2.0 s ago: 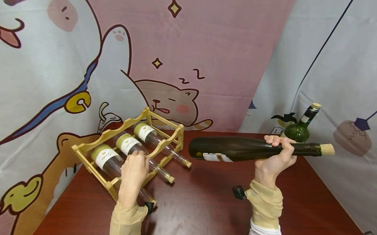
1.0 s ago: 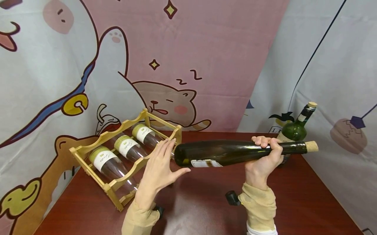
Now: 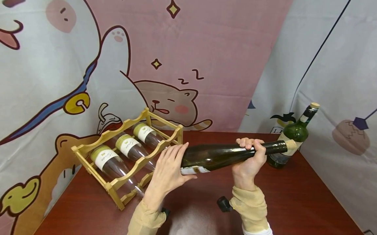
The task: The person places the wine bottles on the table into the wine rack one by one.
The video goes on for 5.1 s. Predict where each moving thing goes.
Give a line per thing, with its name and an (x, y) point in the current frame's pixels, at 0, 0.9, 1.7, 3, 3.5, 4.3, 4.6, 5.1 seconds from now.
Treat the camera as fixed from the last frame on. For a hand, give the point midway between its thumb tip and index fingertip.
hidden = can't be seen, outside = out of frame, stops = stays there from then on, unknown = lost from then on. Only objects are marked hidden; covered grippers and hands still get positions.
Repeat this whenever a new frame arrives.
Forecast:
slender dark olive wine bottle with white label: (223, 155) (218, 155) (211, 152) (198, 148) (197, 149) (197, 155) stops
left hand: (194, 162) (189, 161) (185, 160) (175, 156) (174, 156) (177, 158) stops
right hand: (257, 143) (251, 142) (243, 136) (233, 151) (236, 144) (232, 150) (232, 154) (231, 159)

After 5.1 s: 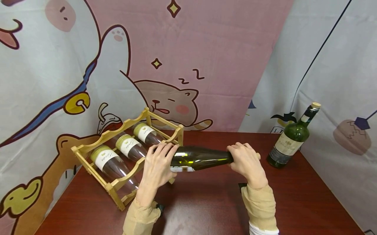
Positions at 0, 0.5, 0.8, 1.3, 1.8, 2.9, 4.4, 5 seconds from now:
slender dark olive wine bottle with white label: (197, 158) (197, 158) (197, 158) (193, 155) (190, 151) (182, 142) (164, 128) (161, 127)
left hand: (178, 160) (179, 160) (178, 159) (174, 156) (163, 149) (149, 160) stops
right hand: (232, 159) (233, 162) (232, 162) (231, 160) (231, 158) (223, 156) (194, 153) (188, 152)

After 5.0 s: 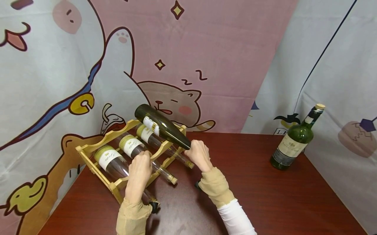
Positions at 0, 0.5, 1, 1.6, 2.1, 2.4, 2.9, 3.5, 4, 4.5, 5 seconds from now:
slender dark olive wine bottle with white label: (164, 127) (161, 125) (159, 124) stops
right hand: (191, 153) (187, 150) (184, 148) (180, 145) (179, 142) stops

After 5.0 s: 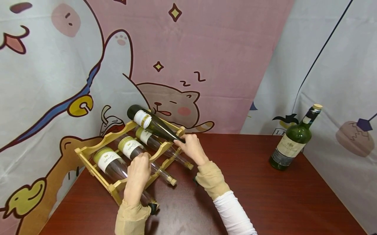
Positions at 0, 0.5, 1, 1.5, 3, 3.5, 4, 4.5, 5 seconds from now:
right hand: (179, 140) (179, 140) (178, 140) (179, 140) (241, 131) (271, 127) (306, 124) (313, 117) (305, 118)

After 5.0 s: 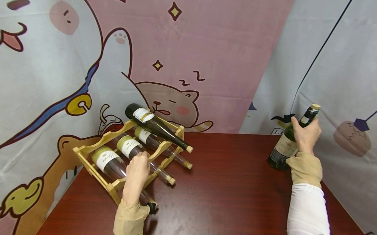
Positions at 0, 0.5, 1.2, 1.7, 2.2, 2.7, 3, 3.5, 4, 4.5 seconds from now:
green shouldered wine bottle with cream label: (292, 140) (292, 140) (289, 141) (280, 138) (270, 138) (259, 142) (253, 145) (249, 148) (244, 152) (235, 155)
left hand: (148, 160) (148, 161) (148, 161) (148, 161) (148, 161) (148, 161) (149, 162) (164, 150) (181, 154) (190, 159)
right hand: (304, 118) (306, 118) (302, 120) (292, 118) (284, 117) (274, 123) (270, 127) (269, 130) (265, 134) (258, 137)

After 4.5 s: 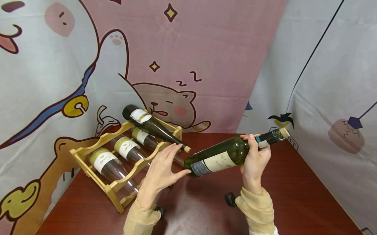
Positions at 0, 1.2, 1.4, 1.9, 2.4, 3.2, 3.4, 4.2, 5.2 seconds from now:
green shouldered wine bottle with cream label: (232, 155) (224, 157) (224, 157) (222, 157) (217, 155) (211, 153) (210, 155) (208, 161) (204, 158)
left hand: (188, 159) (200, 167) (199, 167) (197, 167) (193, 166) (185, 165) (183, 164) (181, 165) (177, 157)
right hand: (253, 136) (246, 140) (245, 141) (243, 140) (239, 138) (250, 137) (246, 138) (237, 160) (233, 161)

